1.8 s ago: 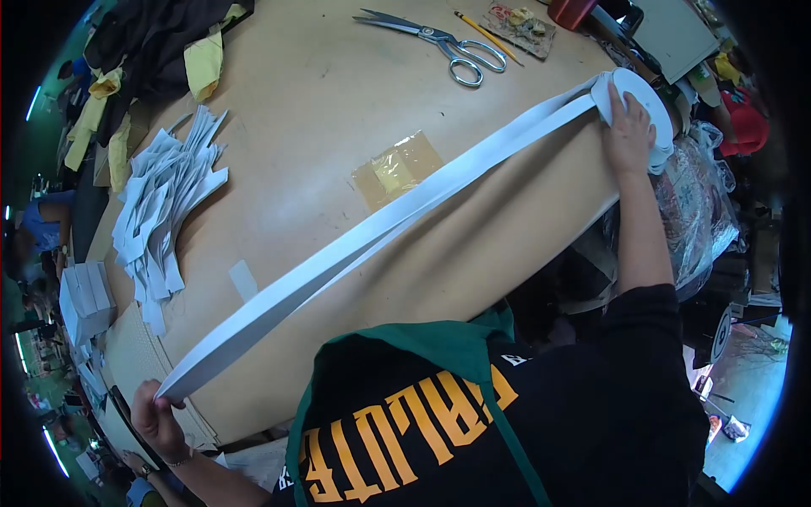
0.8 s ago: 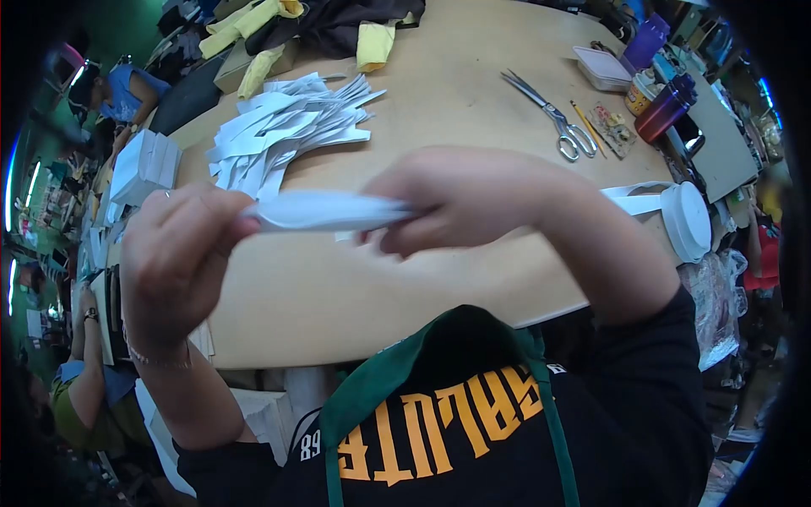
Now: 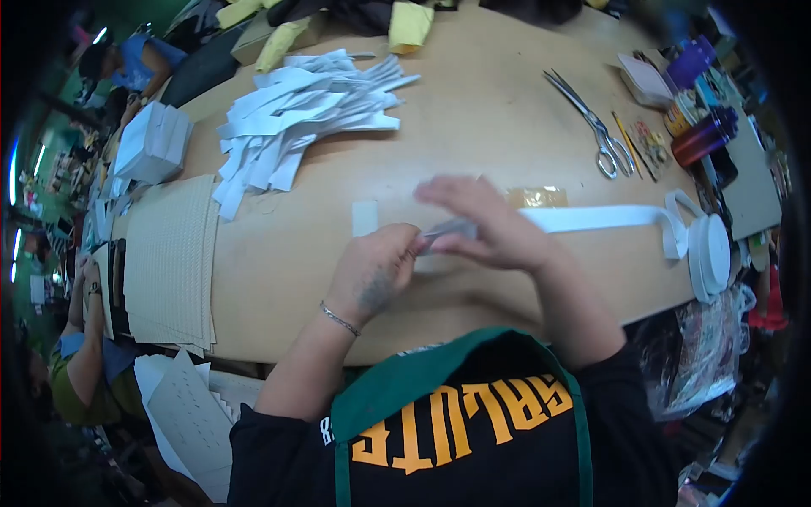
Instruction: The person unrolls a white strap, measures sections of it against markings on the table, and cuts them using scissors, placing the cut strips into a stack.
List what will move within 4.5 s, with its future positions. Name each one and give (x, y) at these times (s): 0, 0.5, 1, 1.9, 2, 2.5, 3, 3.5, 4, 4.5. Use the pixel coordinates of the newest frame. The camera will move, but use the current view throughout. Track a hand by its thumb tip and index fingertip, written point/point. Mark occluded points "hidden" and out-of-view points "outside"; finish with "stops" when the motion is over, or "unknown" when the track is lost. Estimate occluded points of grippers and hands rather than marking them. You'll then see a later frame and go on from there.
long white strap on a roll: (564, 219) (550, 227) (549, 230) (513, 218) (510, 217) (512, 214) (527, 206) (518, 208) (564, 206) (564, 204)
left hand: (422, 236)/(413, 235) (409, 214)/(416, 223) (399, 213)/(408, 226) (380, 235)/(383, 223) (380, 234)/(382, 222) (385, 236)/(390, 212) (391, 237)/(410, 212) (422, 228)/(442, 207) (486, 257)/(493, 212) (481, 255)/(486, 219)
right hand: (436, 243)/(427, 200) (429, 217)/(431, 223) (432, 217)/(434, 220) (417, 205)/(426, 208) (416, 205)/(425, 208) (415, 204)/(422, 204) (531, 202)/(541, 201) (528, 204)/(542, 200) (560, 159)/(572, 153) (611, 160)/(614, 167)

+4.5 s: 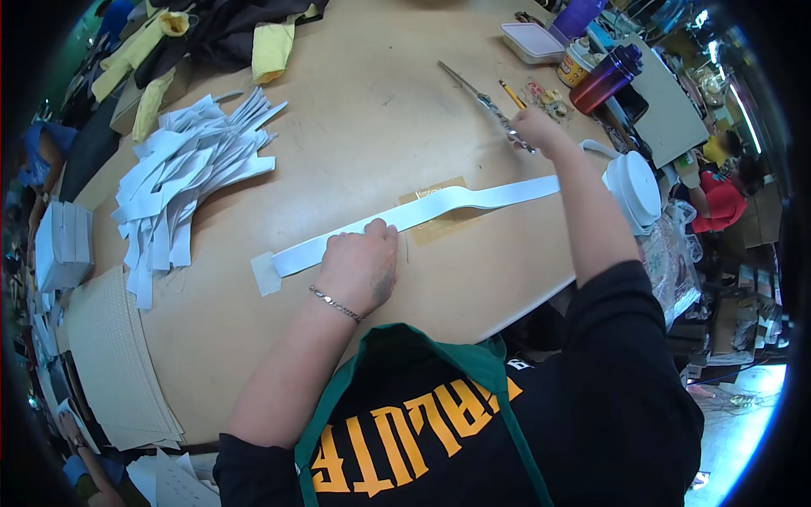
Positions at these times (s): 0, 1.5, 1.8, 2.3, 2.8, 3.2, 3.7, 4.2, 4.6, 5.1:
large silver scissors: (490, 106) (461, 291) (481, 314) (506, 285) (542, 308) (483, 283) (459, 282) (462, 290) (463, 290) (501, 314)
long white strap on a roll: (463, 196) (443, 200) (441, 199) (452, 192) (466, 188) (461, 195) (454, 192) (454, 194) (446, 196) (444, 199)
left hand: (390, 275)/(384, 236) (380, 264)/(382, 235) (385, 255)/(382, 235) (381, 263)/(381, 238) (380, 264)/(382, 231) (381, 262)/(381, 233) (380, 263)/(381, 232) (384, 266)/(402, 220) (388, 248)/(383, 224) (384, 233)/(382, 223)
right hand: (507, 132)/(511, 138) (462, 329)/(476, 345) (483, 358)/(491, 360) (508, 325)/(508, 334) (536, 354)/(558, 351) (490, 332)/(504, 333) (457, 315)/(473, 340) (460, 326)/(477, 344) (463, 328)/(473, 348) (511, 364)/(530, 354)

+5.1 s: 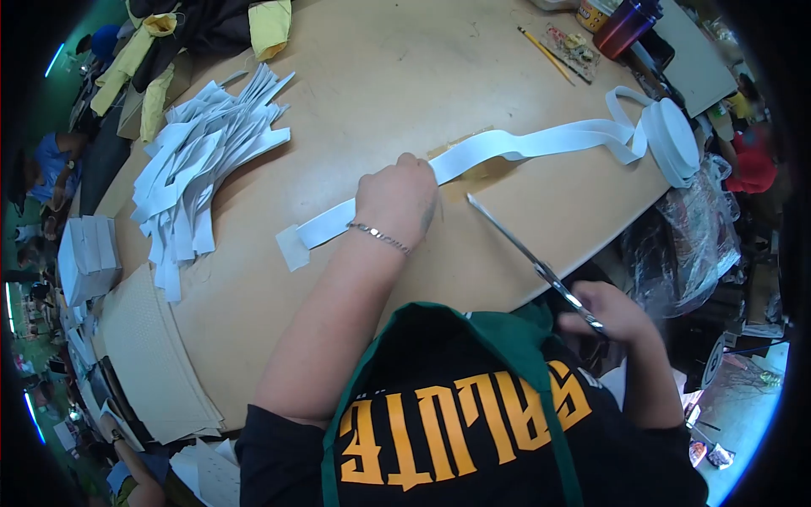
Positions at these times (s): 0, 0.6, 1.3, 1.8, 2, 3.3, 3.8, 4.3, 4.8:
large silver scissors: (546, 273) (496, 54) (498, 52) (498, 52) (498, 52) (534, 271) (510, 260) (492, 233) (488, 233)
long white strap on a roll: (475, 150) (473, 151) (451, 171) (477, 159) (477, 158) (484, 150) (489, 148) (484, 150) (481, 152)
left hand: (413, 191)/(410, 181) (399, 218)/(398, 211) (416, 212)/(422, 177) (412, 213)/(422, 178) (416, 213)/(430, 171) (401, 216)/(404, 196) stops
right hand: (558, 329)/(577, 317) (535, 88)/(537, 72) (463, 178)/(445, 164) (576, 124)/(572, 114) (571, 122)/(571, 116) (556, 310)/(554, 327) (531, 296)/(529, 321) (505, 270)/(513, 302) (493, 277)/(513, 304)

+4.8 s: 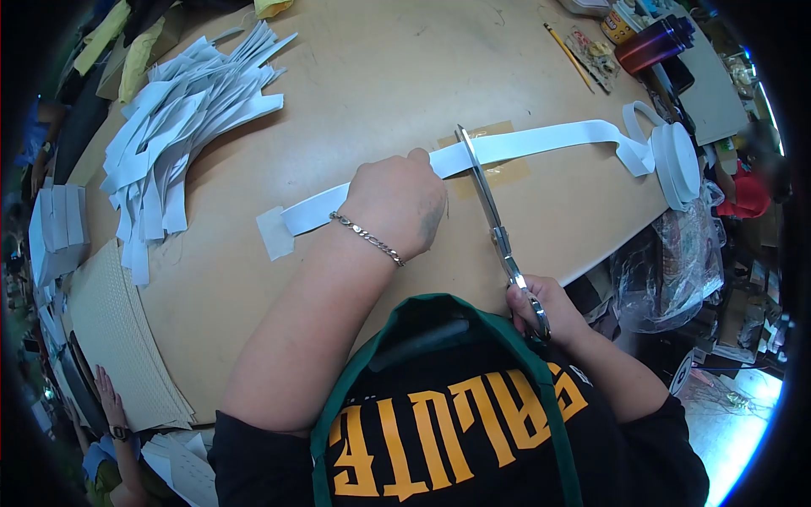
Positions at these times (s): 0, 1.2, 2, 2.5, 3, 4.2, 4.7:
large silver scissors: (501, 240) (543, 50) (515, 41) stops
long white strap on a roll: (494, 147) (553, 138) (567, 141) (593, 137) (605, 136) (558, 165) (514, 254)
short white strap strip: hidden (362, 186) (368, 191) (164, 120) stops
left hand: (403, 210)/(407, 188) (422, 221)/(452, 170) (420, 216)/(414, 169) (154, 104)/(151, 91) (508, 169)/(500, 150) (197, 358)/(199, 356) outside
right hand: (501, 287)/(515, 315) (555, 94)/(577, 101) (444, 182)/(444, 167) (508, 162)/(501, 127) (511, 166)/(511, 150) (671, 194)/(685, 159) (264, 501)/(226, 452)

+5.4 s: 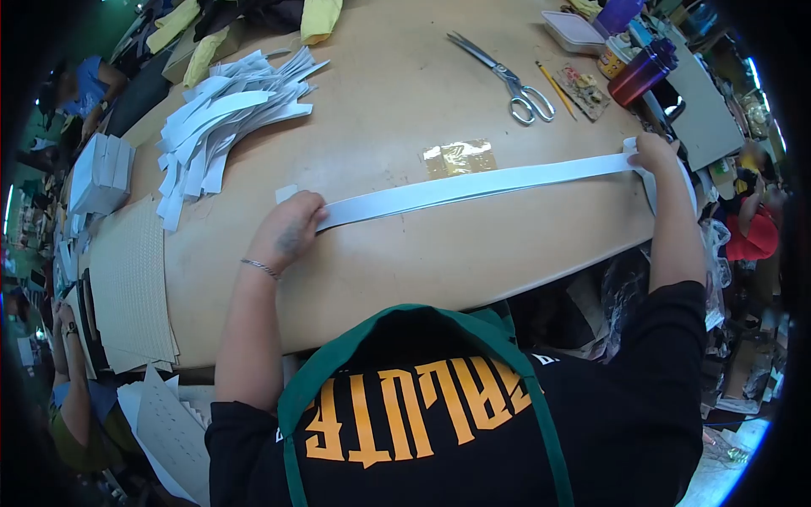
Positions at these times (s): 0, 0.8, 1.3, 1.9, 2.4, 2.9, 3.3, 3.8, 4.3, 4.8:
long white strap on a roll: (488, 183) (459, 176) (458, 177) (453, 177) (451, 173) (432, 171) (432, 171) (433, 168) stops
left hand: (322, 213)/(316, 214) (315, 199)/(318, 195) (317, 200)/(318, 198) (314, 201)/(315, 196) (276, 210)/(272, 203) (298, 217)/(300, 206) (298, 218)/(297, 206) (309, 221)/(311, 204) (311, 222)/(327, 193) (319, 219)/(344, 187)
right hand: (634, 159)/(638, 143) (344, 192)/(351, 197) (343, 193)/(349, 197) (335, 186)/(340, 188) (325, 186)/(328, 183) (321, 183)/(325, 182) (320, 184)/(323, 183) (318, 185)/(322, 186) (448, 159)/(454, 149) (448, 160)/(453, 150)

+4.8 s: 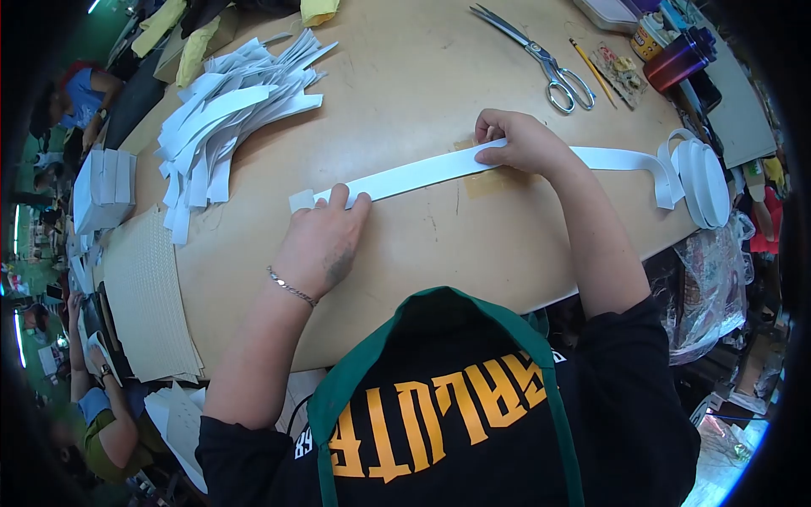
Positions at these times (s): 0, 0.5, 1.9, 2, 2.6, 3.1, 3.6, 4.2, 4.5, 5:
large silver scissors: (541, 56) (541, 56) (541, 56) (537, 54) (593, 159) (525, 281) (507, 243) (500, 225) stops
long white strap on a roll: (469, 161) (496, 151) (494, 153) (482, 156) (502, 150) (500, 152) (508, 150) (505, 148) (506, 150) (512, 150)
left hand: (340, 230)/(366, 192) (348, 232)/(381, 188) (407, 215)/(420, 172) (409, 213)/(417, 173) (408, 214)/(419, 173) (409, 214)/(410, 186) (406, 213)/(417, 174) (406, 213)/(416, 175) (405, 212)/(419, 172) (409, 217)/(422, 174)
right hand: (483, 156)/(488, 144) (462, 203)/(452, 183) (552, 89)/(552, 78) (564, 93)/(568, 89) (582, 196)/(590, 209) (536, 328)/(535, 345) (508, 283)/(514, 314) (499, 260)/(509, 301) (496, 258)/(511, 305) (487, 268)/(512, 304)

